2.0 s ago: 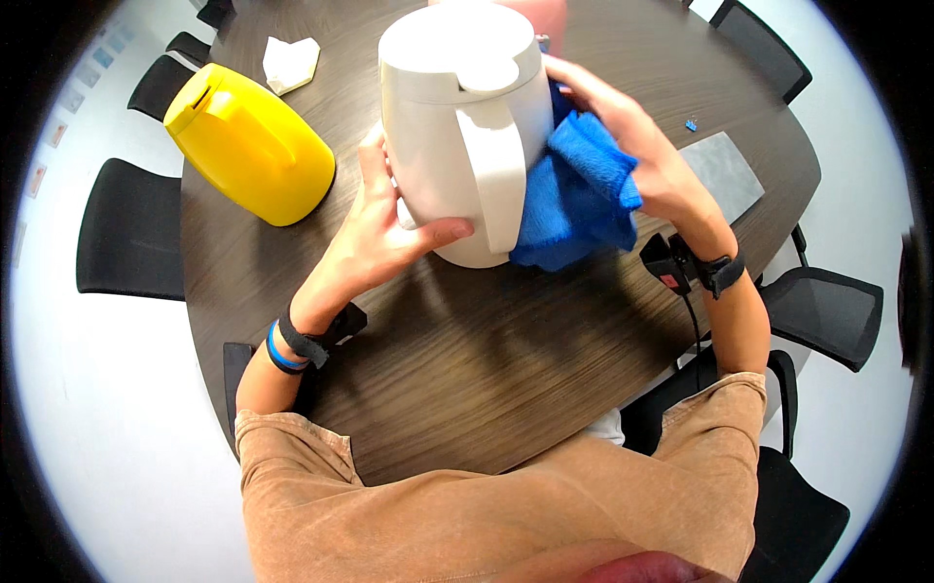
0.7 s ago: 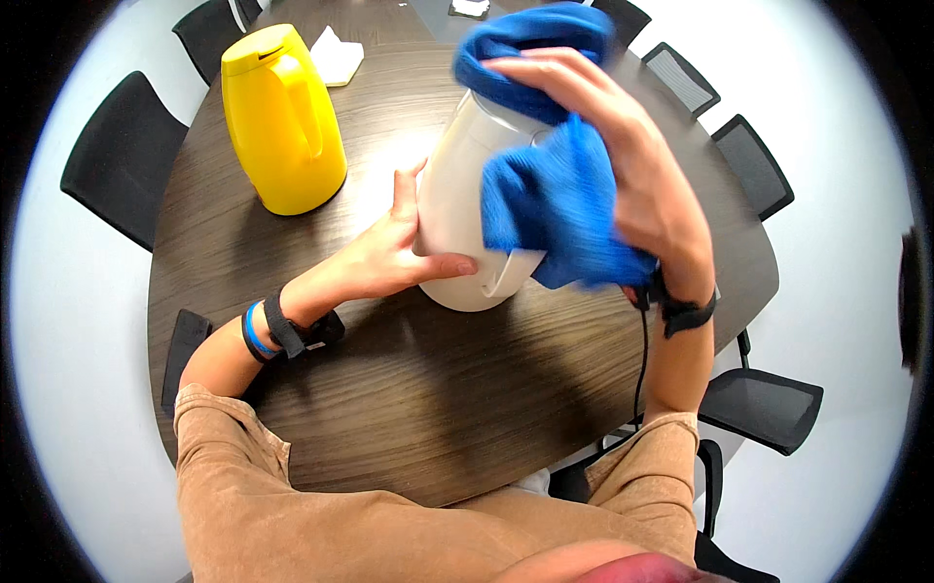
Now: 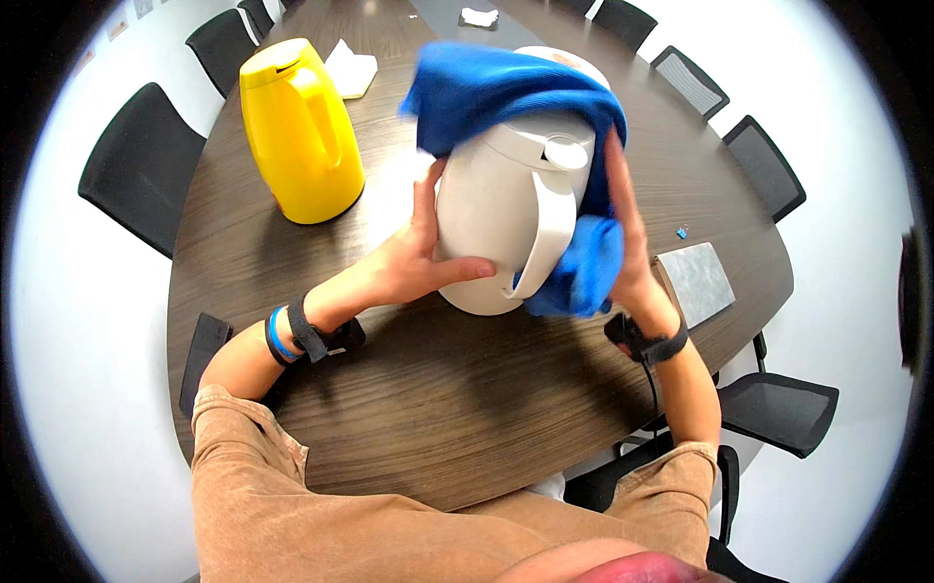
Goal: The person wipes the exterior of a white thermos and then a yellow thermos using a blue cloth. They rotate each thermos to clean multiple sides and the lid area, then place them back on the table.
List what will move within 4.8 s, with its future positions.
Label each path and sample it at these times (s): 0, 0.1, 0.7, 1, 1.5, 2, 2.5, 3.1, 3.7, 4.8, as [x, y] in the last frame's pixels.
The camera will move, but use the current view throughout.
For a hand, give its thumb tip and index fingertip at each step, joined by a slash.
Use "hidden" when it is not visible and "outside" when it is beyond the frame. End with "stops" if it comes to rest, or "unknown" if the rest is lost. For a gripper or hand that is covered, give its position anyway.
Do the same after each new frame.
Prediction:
white thermos: [504, 204] [510, 201] [495, 195] [478, 187] [533, 209] [487, 201] [452, 258] [419, 231] [412, 239] [484, 245]
blue cloth: [562, 146] [579, 169] [598, 230] [562, 290] [560, 292] [543, 261] [531, 314] [534, 265] [546, 236] [640, 190]
left hand: [490, 273]/[450, 152] [492, 273]/[451, 153] [482, 275]/[449, 163] [464, 270]/[441, 172] [474, 275]/[538, 114] [434, 227]/[511, 183] [368, 287]/[323, 247] [319, 253]/[278, 233] [318, 265]/[296, 266] [402, 238]/[432, 159]
right hand: [555, 227]/[600, 133] [546, 269]/[589, 179] [564, 278]/[594, 198] [519, 330]/[559, 227] [526, 324]/[529, 255] [514, 307]/[515, 256] [556, 356]/[548, 271] [556, 267]/[563, 227] [559, 244]/[562, 184] [644, 214]/[682, 167]

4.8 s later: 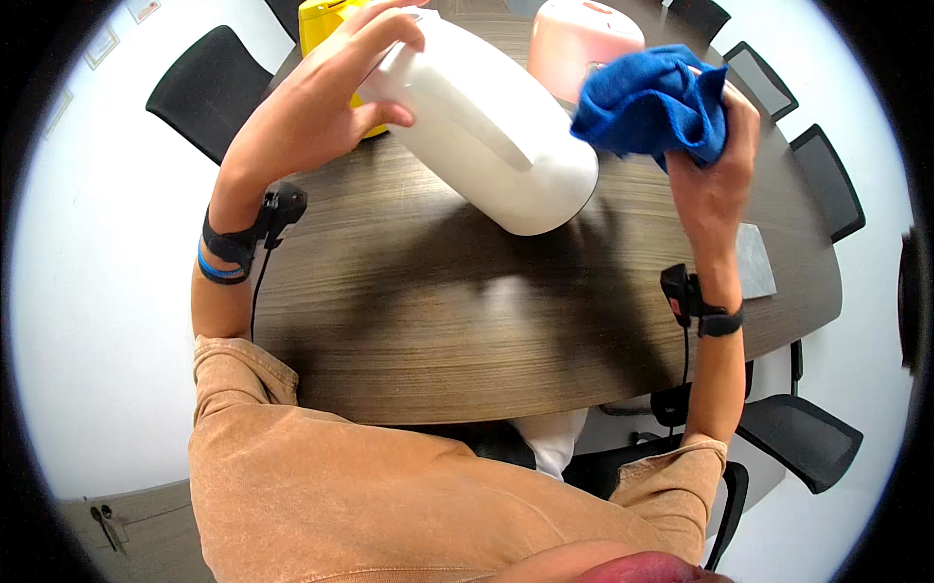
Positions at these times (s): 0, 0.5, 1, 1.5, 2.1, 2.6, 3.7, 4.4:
white thermos: [482, 124] [541, 140] [562, 141] [537, 132] [552, 126] [632, 118] [648, 91] [648, 91]
yellow thermos: [339, 51] [339, 51] [339, 51] [339, 51] [339, 51] [339, 51] [427, 84] [416, 63]
blue cloth: [652, 105] [633, 170] [639, 217] [655, 201] [627, 227] [672, 205] [549, 161] [509, 49]
left hand: [411, 118]/[433, 44] [529, 117]/[592, 30] [571, 140]/[635, 70] [557, 141]/[624, 60] [558, 147]/[615, 42] [402, 43]/[350, 2] [440, 103]/[442, 113] [427, 92]/outside
right hand: [662, 135]/[691, 80] [634, 184]/[623, 142] [633, 208]/[624, 176] [662, 160]/[647, 140] [616, 197]/[626, 185] [679, 160]/[693, 171] [565, 184]/[573, 138] [493, 91]/[512, 22]

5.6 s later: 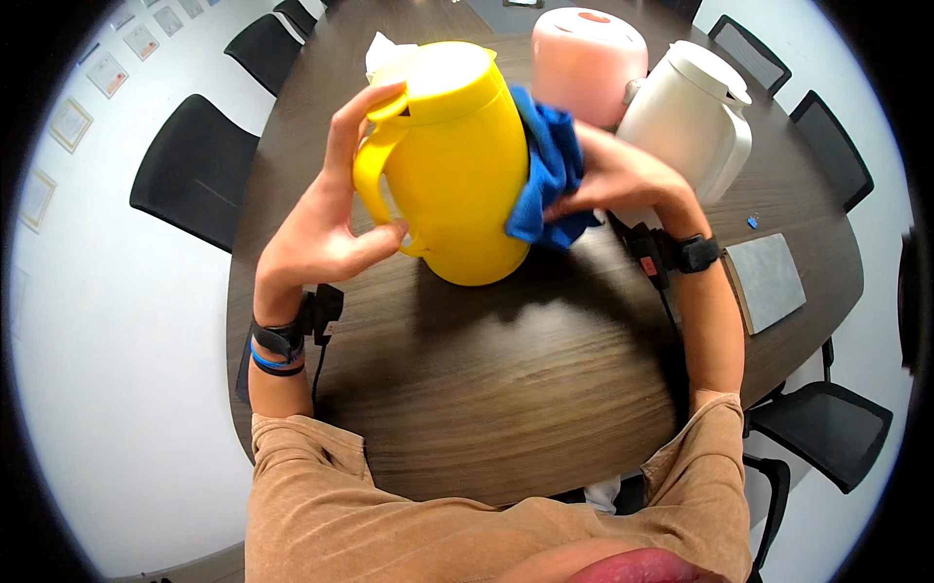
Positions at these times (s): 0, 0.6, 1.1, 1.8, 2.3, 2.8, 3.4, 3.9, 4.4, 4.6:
yellow thermos: [455, 163] [466, 167] [458, 168] [454, 168] [460, 164] [452, 165] [451, 164] [475, 142] [474, 146] [465, 147]
blue cloth: [547, 168] [543, 181] [555, 149] [553, 176] [525, 145] [513, 143] [503, 137] [525, 112] [520, 125] [547, 131]
left hand: [391, 229]/[394, 83] [441, 233]/[420, 128] [432, 243]/[408, 138] [436, 242]/[409, 135] [445, 242]/[435, 156] [443, 247]/[439, 165] [439, 251]/[427, 132] [471, 250]/[406, 121] [468, 213]/[417, 125] [439, 212]/[412, 131]
right hand: [545, 217]/[517, 126] [542, 248]/[511, 160] [557, 191]/[526, 99] [557, 222]/[531, 151] [529, 203]/[537, 77] [523, 190]/[500, 70] [519, 168]/[470, 116] [532, 157]/[485, 83] [522, 163]/[491, 83] [531, 163]/[526, 70]

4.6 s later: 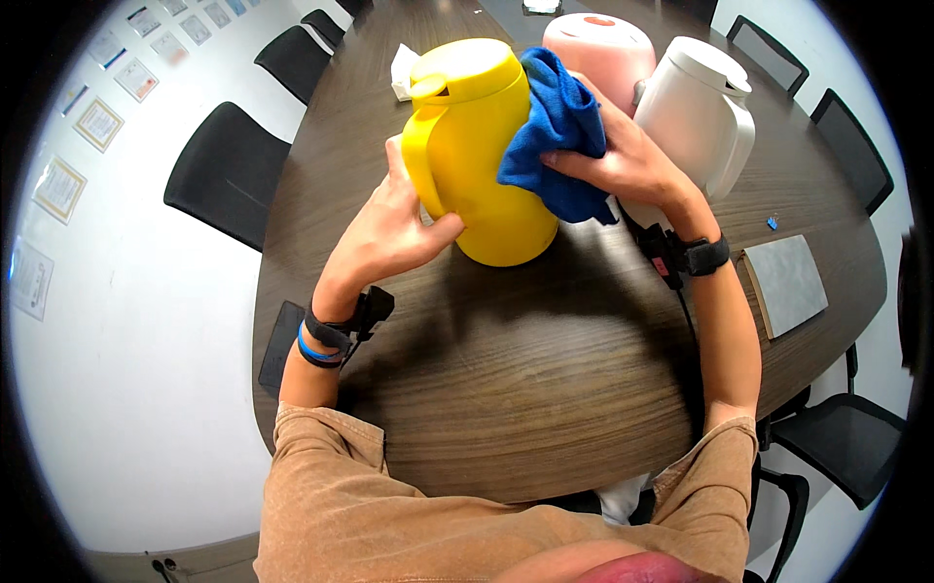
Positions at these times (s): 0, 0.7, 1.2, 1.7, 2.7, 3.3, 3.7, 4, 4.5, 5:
yellow thermos: [482, 153] [498, 172] [503, 189] [506, 189] [521, 182] [505, 184] stops
blue cloth: [559, 136] [591, 123] [600, 127] [609, 139] [623, 145] [612, 159] [606, 155] [610, 164] stops
left hand: [459, 214]/[434, 138] [419, 218]/[438, 135] [436, 193]/[452, 159] [439, 193]/[452, 159] [496, 248]/[480, 136] [503, 247]/[436, 114] [505, 239]/[443, 111] stops
right hand: [545, 167]/[537, 78] [586, 106]/[582, 51] [603, 116]/[564, 89] [602, 128]/[567, 100] [602, 124]/[593, 92] [605, 149]/[580, 106] [597, 125]/[557, 84] [611, 138]/[567, 101] [621, 143]/[568, 98] [619, 140]/[573, 90]

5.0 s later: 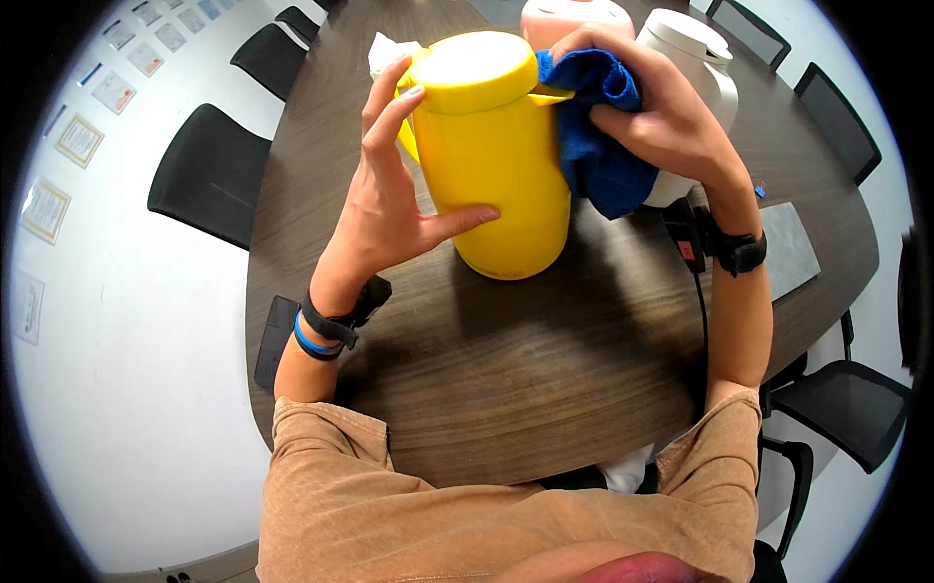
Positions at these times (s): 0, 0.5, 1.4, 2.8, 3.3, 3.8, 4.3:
blue cloth: [600, 131] [610, 136] [605, 138] [588, 218] [598, 186] [564, 214] [578, 148]
right hand: [606, 109]/[557, 62] [608, 110]/[572, 71] [594, 93]/[574, 61] [564, 155]/[578, 123] [594, 197]/[599, 117] [548, 248]/[570, 144] [554, 167]/[548, 110]

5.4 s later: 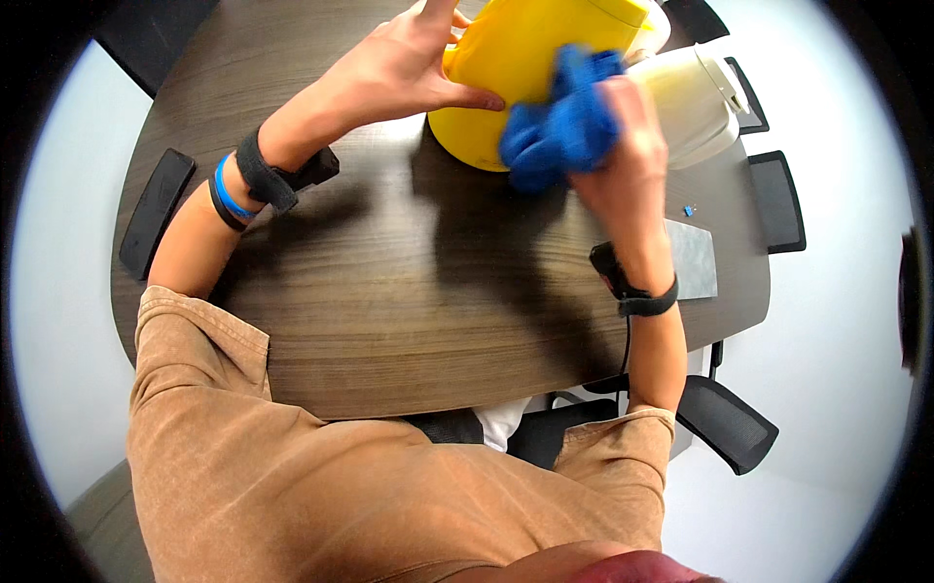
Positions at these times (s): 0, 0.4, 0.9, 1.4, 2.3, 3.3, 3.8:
yellow thermos: [525, 66] [537, 63] [545, 58] [543, 64] [537, 74] stops
blue cloth: [562, 124] [512, 169] [523, 161] [574, 165] [655, 115] [639, 124] [633, 127]
left hand: [496, 104]/outside [496, 47]/outside [506, 64]/outside [514, 96]/[565, 47] [506, 134]/outside [515, 135]/outside [514, 134]/outside
right hand: [563, 142]/[586, 95] [544, 181]/[506, 133] [548, 178]/[523, 117] [546, 184]/[566, 104] [657, 87]/[733, 74] [645, 79]/[664, 49] [638, 96]/[662, 50]

